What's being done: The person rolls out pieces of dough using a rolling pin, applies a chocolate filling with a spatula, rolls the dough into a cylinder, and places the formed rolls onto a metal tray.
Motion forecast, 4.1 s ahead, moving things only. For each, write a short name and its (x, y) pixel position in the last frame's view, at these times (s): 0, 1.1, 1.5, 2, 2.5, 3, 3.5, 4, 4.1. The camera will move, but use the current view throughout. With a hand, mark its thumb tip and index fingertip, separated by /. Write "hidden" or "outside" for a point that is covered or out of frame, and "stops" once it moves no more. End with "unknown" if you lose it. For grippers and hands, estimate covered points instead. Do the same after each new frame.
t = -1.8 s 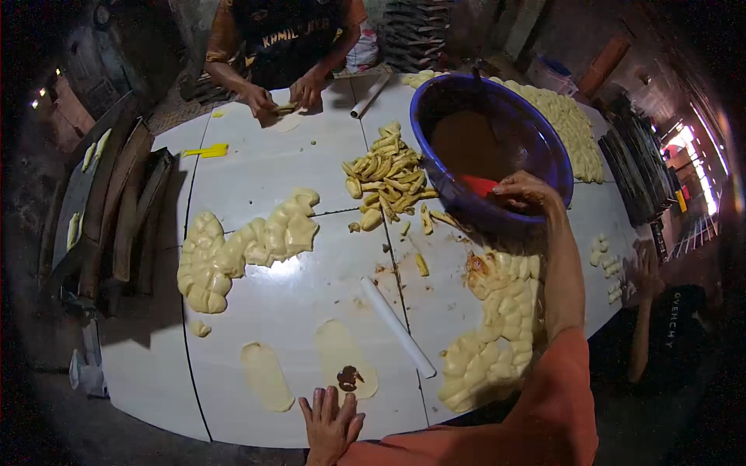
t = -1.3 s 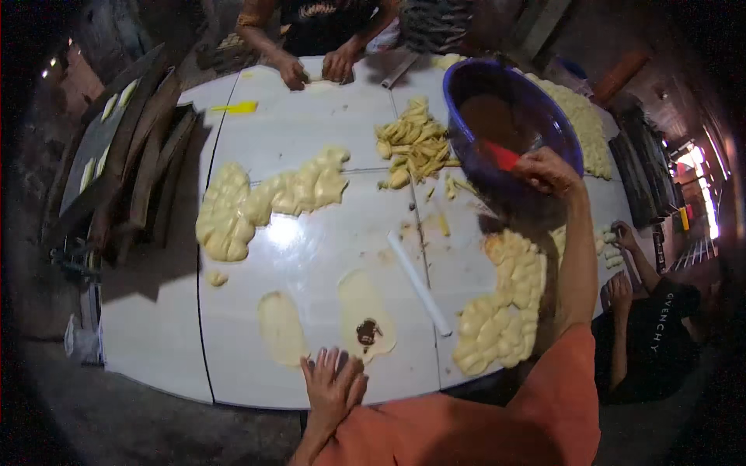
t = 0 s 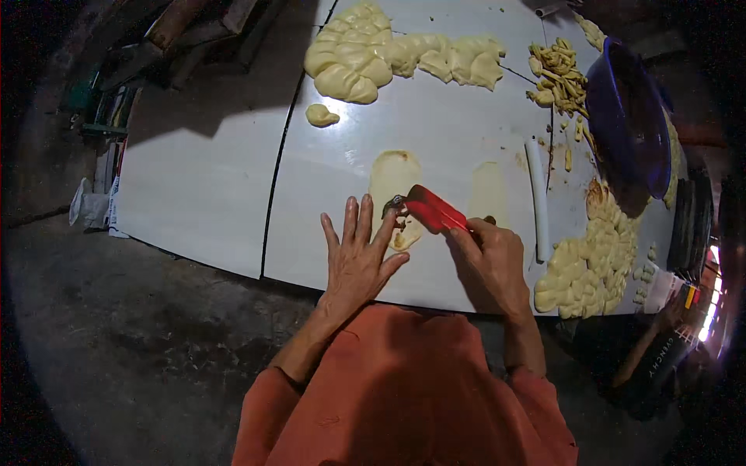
red spatula: (450, 218) (644, 141) (655, 180) (621, 190) (587, 200) stops
flattened dough with chocolate filling: (490, 198) (490, 198) (490, 198) (490, 198) (490, 198) (490, 198) (490, 198) (490, 198) (490, 213)
banana slice: hidden hidden hidden hidden hidden (583, 141) (478, 233) stops
left hand: (405, 259)/(392, 210) (382, 273)/(382, 248) (381, 273)/(386, 252) (379, 271)/(376, 248) (374, 270)/(370, 250) (375, 267)/(372, 246) (389, 264)/(392, 244) (459, 265)/(466, 254) (465, 263)/(468, 253)
right hand: (456, 228)/(463, 231) (634, 148)/(635, 156) (643, 191)/(644, 196) (582, 165)/(591, 160) (571, 123)/(573, 122) (583, 147)/(578, 143) (492, 239)/(488, 231) (491, 261)/(494, 249) (494, 256)/(496, 246)

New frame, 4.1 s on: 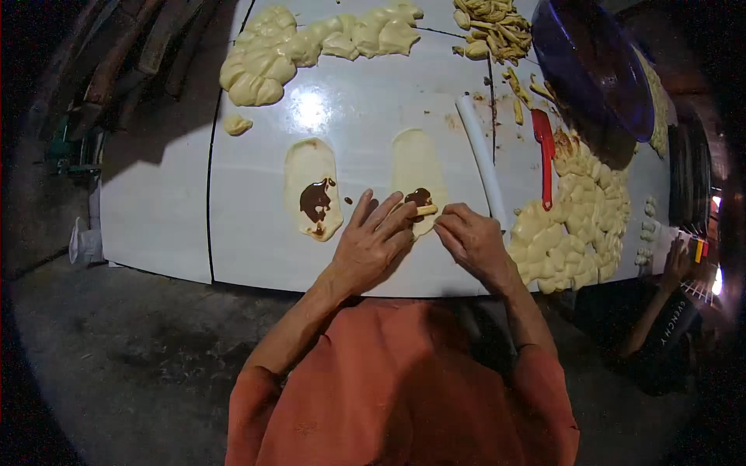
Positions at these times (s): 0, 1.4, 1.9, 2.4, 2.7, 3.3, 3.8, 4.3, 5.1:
flattened dough with chocolate filling: (418, 185) (414, 173) (413, 165) (413, 161) (415, 159) (412, 153) (408, 147) (403, 136) (428, 192)
left hand: (407, 244)/(407, 232) (394, 210)/(396, 194) (402, 196)/(405, 176) (399, 192)/(403, 174) (399, 192)/(402, 171) (399, 178)/(404, 159) (394, 165)/(398, 148) (385, 146)/(385, 125) (395, 206)/(397, 176)
right hand: (440, 232)/(442, 221) (432, 198)/(432, 184) (427, 181)/(431, 176) (442, 179)/(442, 159) (440, 179)/(442, 157) (440, 173)/(428, 149) (434, 163)/(421, 142) (434, 147)/(423, 122) (485, 135)/(488, 126)

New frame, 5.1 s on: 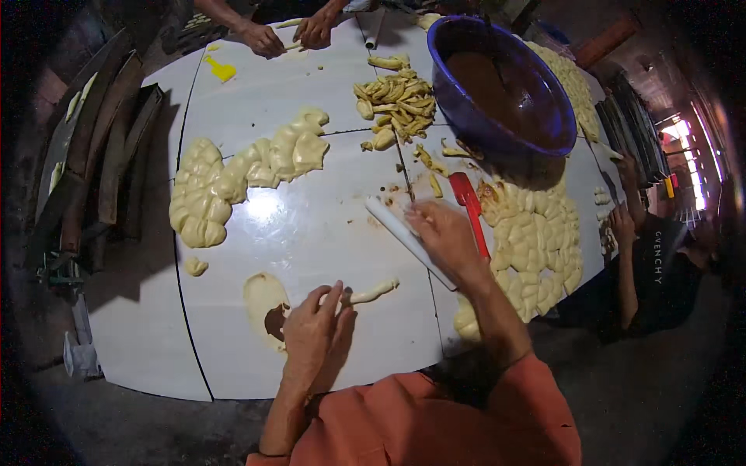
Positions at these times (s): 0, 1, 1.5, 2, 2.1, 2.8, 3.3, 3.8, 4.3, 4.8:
flattened dough with chocolate filling: (267, 309) (267, 309) (267, 309) (267, 309) (267, 309) (271, 313) (269, 309) (270, 300) (268, 296) (267, 292)
banana slice: hidden (322, 286) (293, 324) (289, 328) (289, 328) (291, 327) hidden hidden hidden hidden
left hand: (346, 310)/(340, 286) (265, 347)/(255, 335) (288, 340)/(283, 327) (283, 337)/(280, 328) (283, 336)/(280, 327) (281, 345)/(274, 337) (267, 339)/(261, 322) (261, 315)/(256, 310) (273, 320)/(268, 306) (268, 313)/(262, 297)
right hand: (410, 222)/(412, 210) (332, 290)/(329, 278) (307, 326)/(301, 312) (307, 331)/(301, 325) (305, 332)/(298, 325) (318, 332)/(315, 323) (309, 327)/(305, 310) (300, 298)/(303, 290) (292, 303)/(294, 292) (295, 301)/(289, 287)

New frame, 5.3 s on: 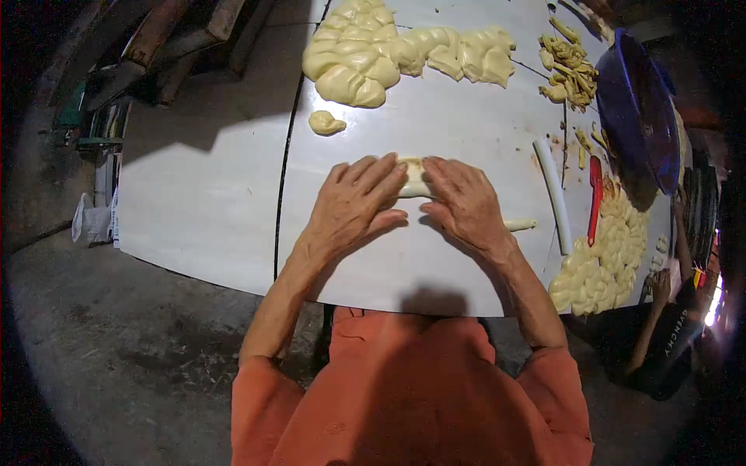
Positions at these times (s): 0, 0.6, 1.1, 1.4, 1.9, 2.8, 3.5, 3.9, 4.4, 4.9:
flattened dough with chocolate filling: (519, 225) (519, 225) (519, 225) (519, 225) (519, 225) (519, 227) (163, 44) (111, 6) hidden hidden
flattened dough with chocolate filling: (414, 178) (409, 170) (411, 166) (409, 161) (470, 171) (511, 215) (220, 22) (123, 2) hidden hidden
left hand: (401, 216)/(400, 169) (384, 188)/(388, 168) (389, 181)/(397, 163) (393, 173)/(392, 145) (452, 184)/(449, 172) (487, 219)/(487, 217) (161, 84)/(154, 56) (100, 27)/(100, 38) (124, 29)/(119, 32) unknown
right hand: (422, 208)/(426, 166) (434, 189)/(436, 174) (434, 180)/(430, 156) (431, 170)/(430, 146) (497, 179)/(494, 165) (527, 230)/(528, 213) outside outside (152, 1)/outside (123, 170)/(102, 149)

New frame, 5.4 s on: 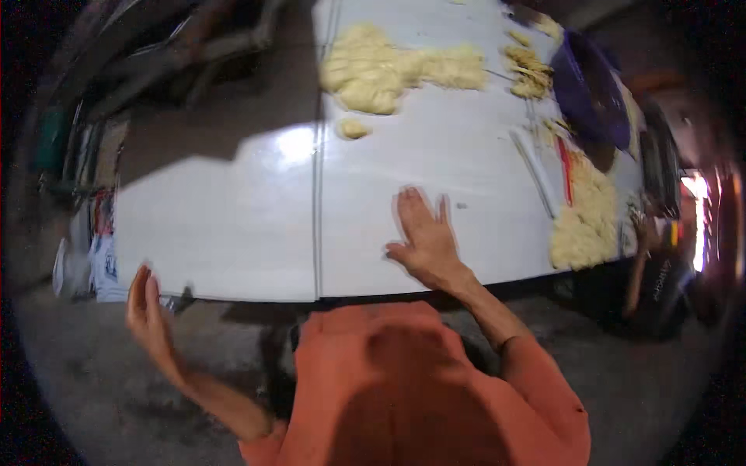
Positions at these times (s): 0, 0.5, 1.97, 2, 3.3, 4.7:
small dough lump: hidden hidden hidden hidden (480, 94) (519, 164)
left hand: (153, 276)/(148, 262) (290, 256)/(271, 228) (406, 217)/(388, 199) (400, 207)/(382, 189) (440, 101)/(439, 87) (511, 164)/(500, 147)
right hand: (392, 255)/(406, 205) (463, 252)/(495, 224) (494, 152)/(491, 150) (481, 149)/(477, 147) (486, 89)/(498, 89) (517, 171)/(522, 140)

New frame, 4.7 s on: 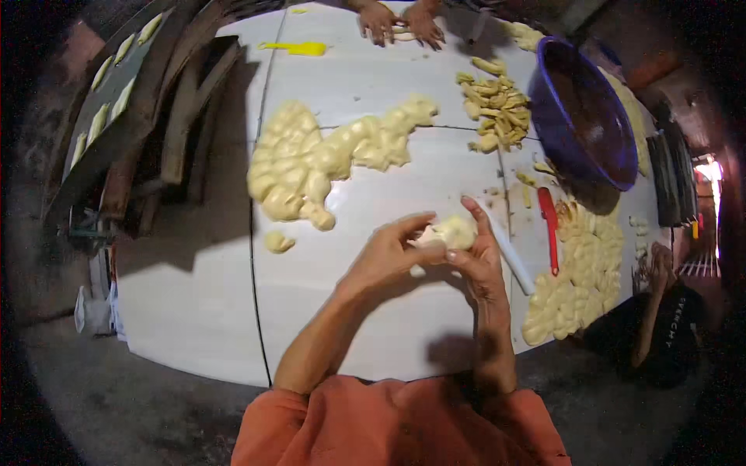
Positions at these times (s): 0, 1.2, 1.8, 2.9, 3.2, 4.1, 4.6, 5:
white rolling pin: (509, 253) (509, 253) (509, 253) (367, 330) (363, 288) (371, 359) (363, 313) (359, 285)
pale dough piece: (431, 236) (364, 318) hidden (371, 317) stops
small dough lump: (459, 232) (413, 219) stops
left hand: (436, 244)/(430, 219) (362, 329)/(340, 276) (373, 350)/(364, 315) (362, 343)/(342, 310) (341, 258)/(320, 224) (357, 358)/(345, 328) (336, 297)/(325, 266) (325, 233)/(311, 201)
right hand: (444, 251)/(458, 204) (374, 318)/(374, 300) (360, 353)/(365, 310) (392, 327)/(391, 296) (378, 251)/(388, 214) (395, 357)/(394, 338) (386, 292)/(390, 259) (393, 296)/(384, 269)

